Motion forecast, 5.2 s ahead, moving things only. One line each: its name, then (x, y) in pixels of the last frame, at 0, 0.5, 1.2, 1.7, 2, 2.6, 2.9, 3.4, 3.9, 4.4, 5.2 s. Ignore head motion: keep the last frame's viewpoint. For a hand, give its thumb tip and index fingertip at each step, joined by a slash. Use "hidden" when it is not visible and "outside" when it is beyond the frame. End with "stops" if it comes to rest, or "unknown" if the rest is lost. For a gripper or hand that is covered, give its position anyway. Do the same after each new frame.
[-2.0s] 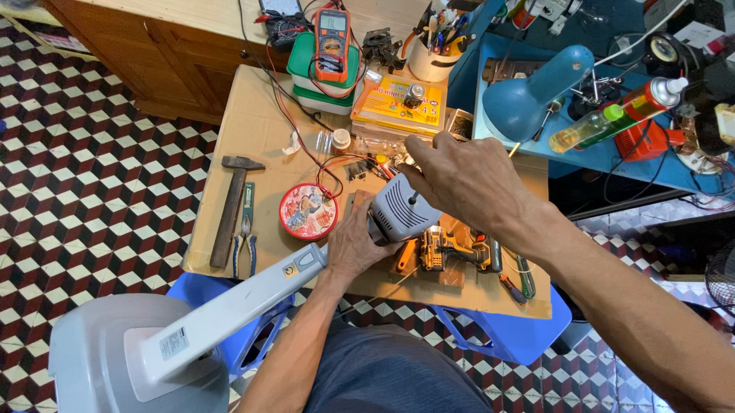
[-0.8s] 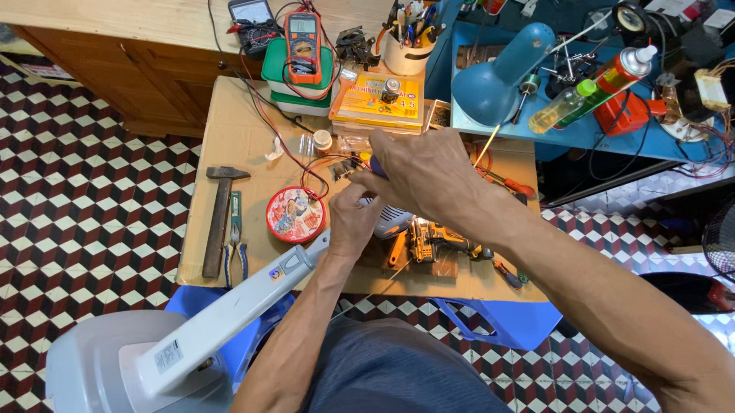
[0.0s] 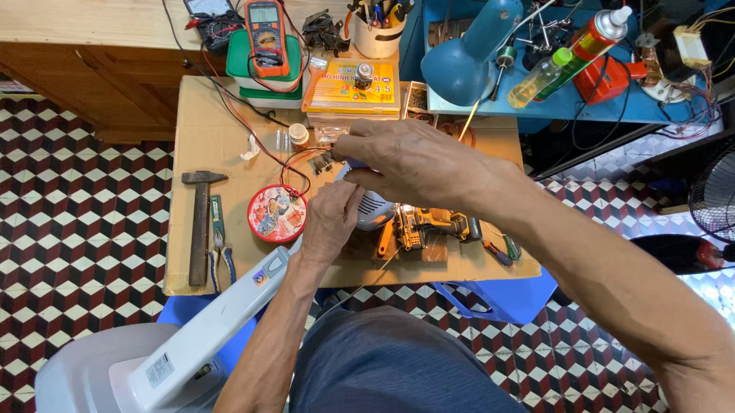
grey vented fan motor cover: (372, 208) (376, 211) (378, 214) (378, 213) (381, 216) (364, 191) (361, 191) (365, 187) (368, 188) (362, 177) (332, 191)
purple-handled screwdriver: (354, 164) (339, 156) (363, 163) (341, 159) (356, 163) (379, 151) (383, 147) (377, 149) (402, 144) (443, 124) (441, 166)
left hand: (362, 191)/(359, 186) (360, 186)/(358, 183) (369, 187)/(364, 183) (361, 186)/(356, 189) (366, 195)/(371, 188) (380, 228)/(332, 170) (378, 227)/(337, 176) (381, 225)/(338, 176) (389, 225)/(338, 170) (382, 218)/(325, 157) (303, 213)/(259, 183)
right hand: (347, 185)/(347, 159) (327, 174)/(319, 129) (346, 181)/(334, 132) (354, 179)/(322, 136) (351, 193)/(326, 124) (369, 183)/(365, 175) (360, 182)/(363, 168) (365, 179)/(373, 170) (375, 176)/(378, 169) (378, 160)/(381, 153) (431, 203)/(418, 192)

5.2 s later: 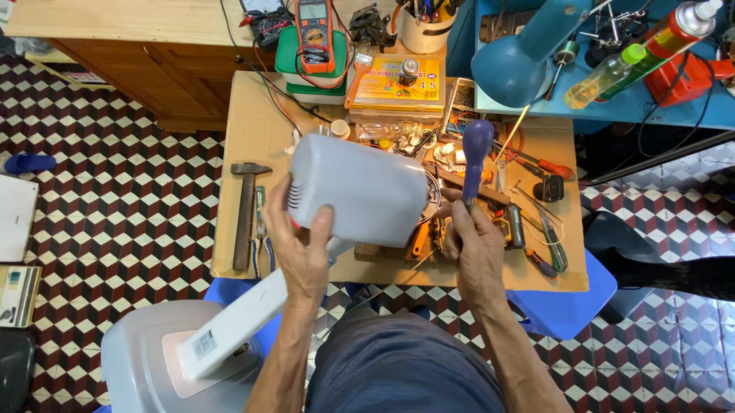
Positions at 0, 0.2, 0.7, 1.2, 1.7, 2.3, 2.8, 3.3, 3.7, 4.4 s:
grey vented fan motor cover: (357, 190) (423, 202) (494, 231) (519, 239) (508, 273) (505, 262) (499, 256) (491, 252) (488, 254) (494, 255)
purple-handled screwdriver: (473, 170) (516, 191) (542, 208) (516, 252) (539, 290) (579, 289) (569, 279) (561, 273) (558, 272) (564, 278)
small metal screw: hidden hidden hidden hidden hidden (406, 249) (405, 242) (404, 234) (402, 220) (395, 182)
left hand: (326, 211)/(285, 178) (426, 243)/(365, 190) (509, 278)/(489, 216) (456, 222)/(479, 224) (454, 263)/(462, 263) (397, 242)/(411, 241) (386, 233)/(403, 227) (406, 240)/(395, 212) (399, 226)/(397, 217) (392, 187)/(391, 179)
right hand: (459, 208)/(446, 195) (503, 221)/(484, 205) (520, 251)/(508, 251) (534, 282)/(538, 274) (538, 320)/(540, 312) (557, 304)/(548, 299) (550, 292)/(542, 290) (543, 286)/(535, 286) (540, 286)/(532, 283) (545, 291)/(537, 288)

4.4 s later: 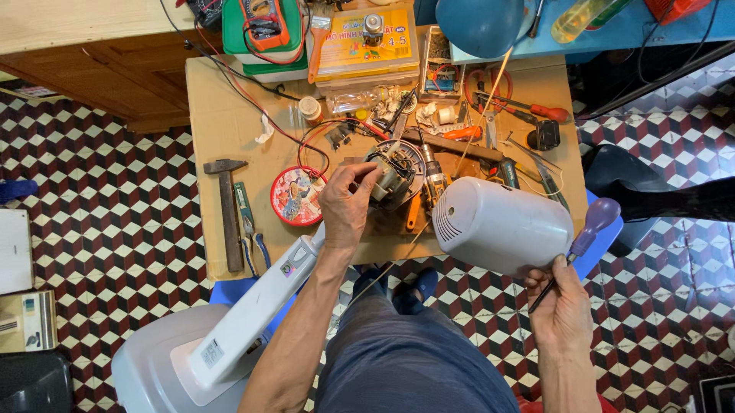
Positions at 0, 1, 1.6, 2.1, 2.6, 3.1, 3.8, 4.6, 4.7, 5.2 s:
grey vented fan motor cover: (502, 226) (509, 227) (511, 230) (500, 228) (483, 218) (485, 216) (488, 216) (485, 214) (490, 215) (493, 229)
purple-handled screwdriver: (582, 242) (587, 245) (586, 251) (576, 244) (561, 228) (562, 228) (565, 229) (561, 228) (558, 228) (554, 203)
right hand: (561, 259)/(553, 256) (566, 262)/(557, 260) (567, 267)/(558, 264) (557, 262)/(549, 259) (542, 246)/(533, 244) (543, 245)/(534, 247) (546, 247)/(538, 243) (543, 248)/(536, 246) (543, 247)/(533, 242) (530, 242)/(510, 227)

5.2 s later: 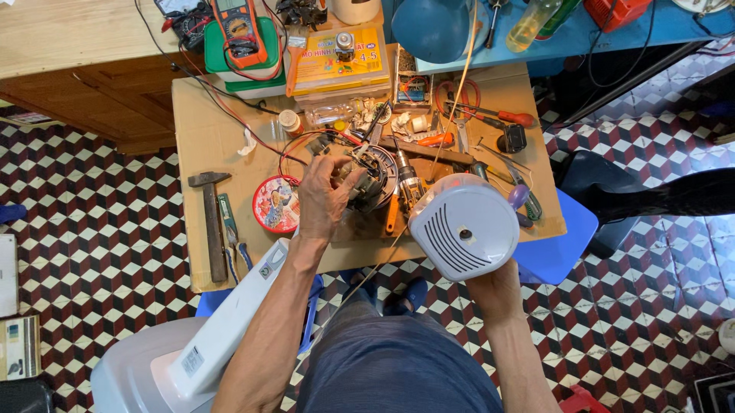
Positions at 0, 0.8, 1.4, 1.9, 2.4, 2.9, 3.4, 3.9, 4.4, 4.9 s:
grey vented fan motor cover: (464, 226) (457, 225) (454, 219) (453, 218) (462, 215) (344, 187) (342, 180) (344, 181) (336, 196) (345, 186)
purple-handled screwdriver: (518, 198) (506, 198) (488, 190) (454, 181) (417, 171) (375, 160) (404, 190) (408, 161) (400, 154) (400, 154)
black headlamp flashlight: (511, 139) (511, 139) (511, 139) (511, 139) (511, 139) (511, 139) (511, 139) (511, 139) (516, 149) (466, 145)
left hand: (358, 173)/(348, 165) (363, 179)/(353, 168) (316, 164)/(311, 161) (295, 210)/(295, 208) (388, 282)/(319, 187) (365, 225)/(297, 170) (359, 217)/(300, 166) (363, 215)/(306, 169) (353, 224)/(332, 195) (369, 222)/(306, 172)
right hand: (499, 236)/(480, 223) (489, 238)/(474, 227) (480, 232)/(467, 227) (471, 226)/(458, 217) (480, 229)/(459, 217) (418, 195)/(403, 197) (444, 228)/(435, 231) (450, 190)/(452, 191) (507, 153)/(529, 137) (493, 141)/(482, 135)

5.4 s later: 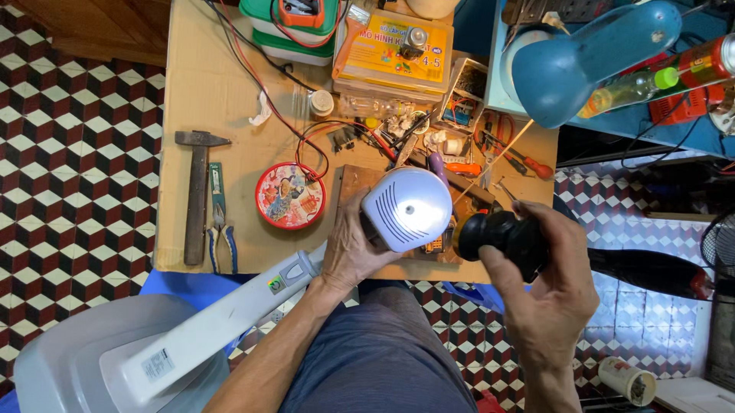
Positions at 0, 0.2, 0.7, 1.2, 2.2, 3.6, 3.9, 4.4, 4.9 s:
grey vented fan motor cover: (407, 209) (406, 210) (407, 211) (405, 210) (402, 211) (409, 214) (348, 184) (329, 172) (345, 176)
black headlamp flashlight: (503, 241) (479, 243) (451, 239) (477, 230) (404, 285) (508, 263) (524, 262) (503, 270) (510, 270)
left hand: (409, 256)/(363, 187) (412, 256)/(361, 189) (412, 257)/(362, 188) (410, 259)/(362, 189) (400, 244)/(361, 189) (412, 261)/(359, 188) (382, 233)/(311, 183) (364, 221)/(287, 182) (378, 230)/(306, 181)
right hand: (488, 252)/(524, 210) (457, 253)/(502, 200) (430, 249)/(472, 200) (456, 238)/(499, 195) (382, 312)/(390, 267) (479, 271)/(534, 243) (499, 266)/(552, 240) (471, 271)/(523, 239) (475, 272)/(525, 241)

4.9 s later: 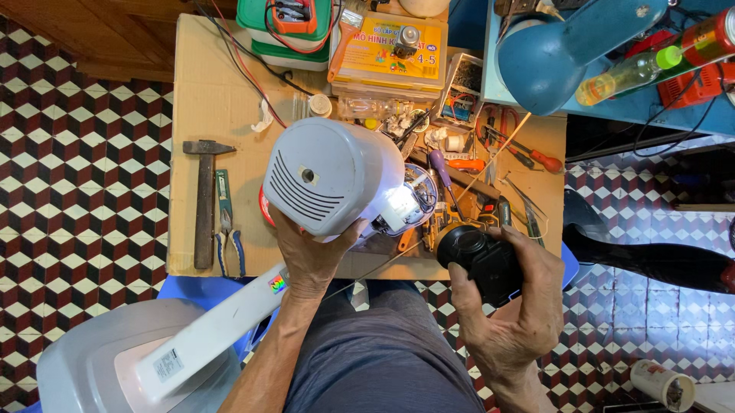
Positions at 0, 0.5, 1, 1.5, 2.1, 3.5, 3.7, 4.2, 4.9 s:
grey vented fan motor cover: (333, 177) (344, 184) (399, 216) (401, 216) (396, 216) (398, 209) stops
black headlamp flashlight: (481, 262) (480, 262) (510, 282) (454, 276) (444, 264) (425, 254) (420, 256) (412, 258) (409, 257)
left hand: (367, 229)/(296, 183) (377, 231)/(304, 185) (406, 266)/(351, 193) (406, 260)/(349, 194) (404, 259)/(347, 190) (401, 254)/(348, 188) stops
right hand: (459, 267)/(507, 234) (458, 269)/(507, 235) (490, 289)/(555, 254) (431, 282)/(484, 239) (422, 270)/(472, 226) (406, 269)/(438, 228) (404, 271)/(431, 231) (399, 282)/(423, 233) (396, 279)/(420, 230)

